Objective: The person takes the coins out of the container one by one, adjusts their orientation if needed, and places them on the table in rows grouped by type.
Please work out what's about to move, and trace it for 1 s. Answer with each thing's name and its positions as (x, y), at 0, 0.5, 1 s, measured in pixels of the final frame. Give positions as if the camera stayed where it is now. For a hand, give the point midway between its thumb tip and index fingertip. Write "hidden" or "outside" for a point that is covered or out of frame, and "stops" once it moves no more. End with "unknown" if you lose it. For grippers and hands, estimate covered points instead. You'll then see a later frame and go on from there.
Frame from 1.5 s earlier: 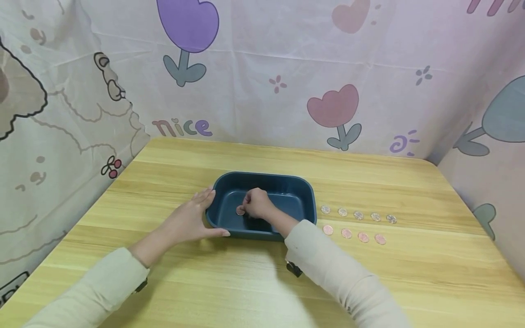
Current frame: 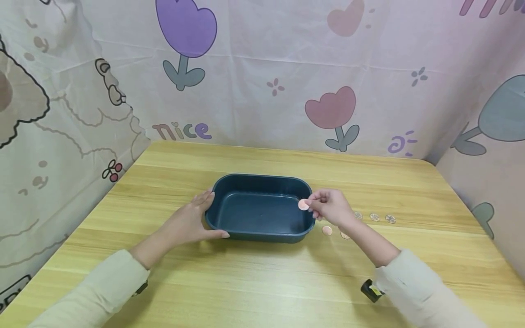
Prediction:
copper coin: (304, 204) (337, 207) (383, 220)
right hand: (303, 206) (338, 208) (385, 224)

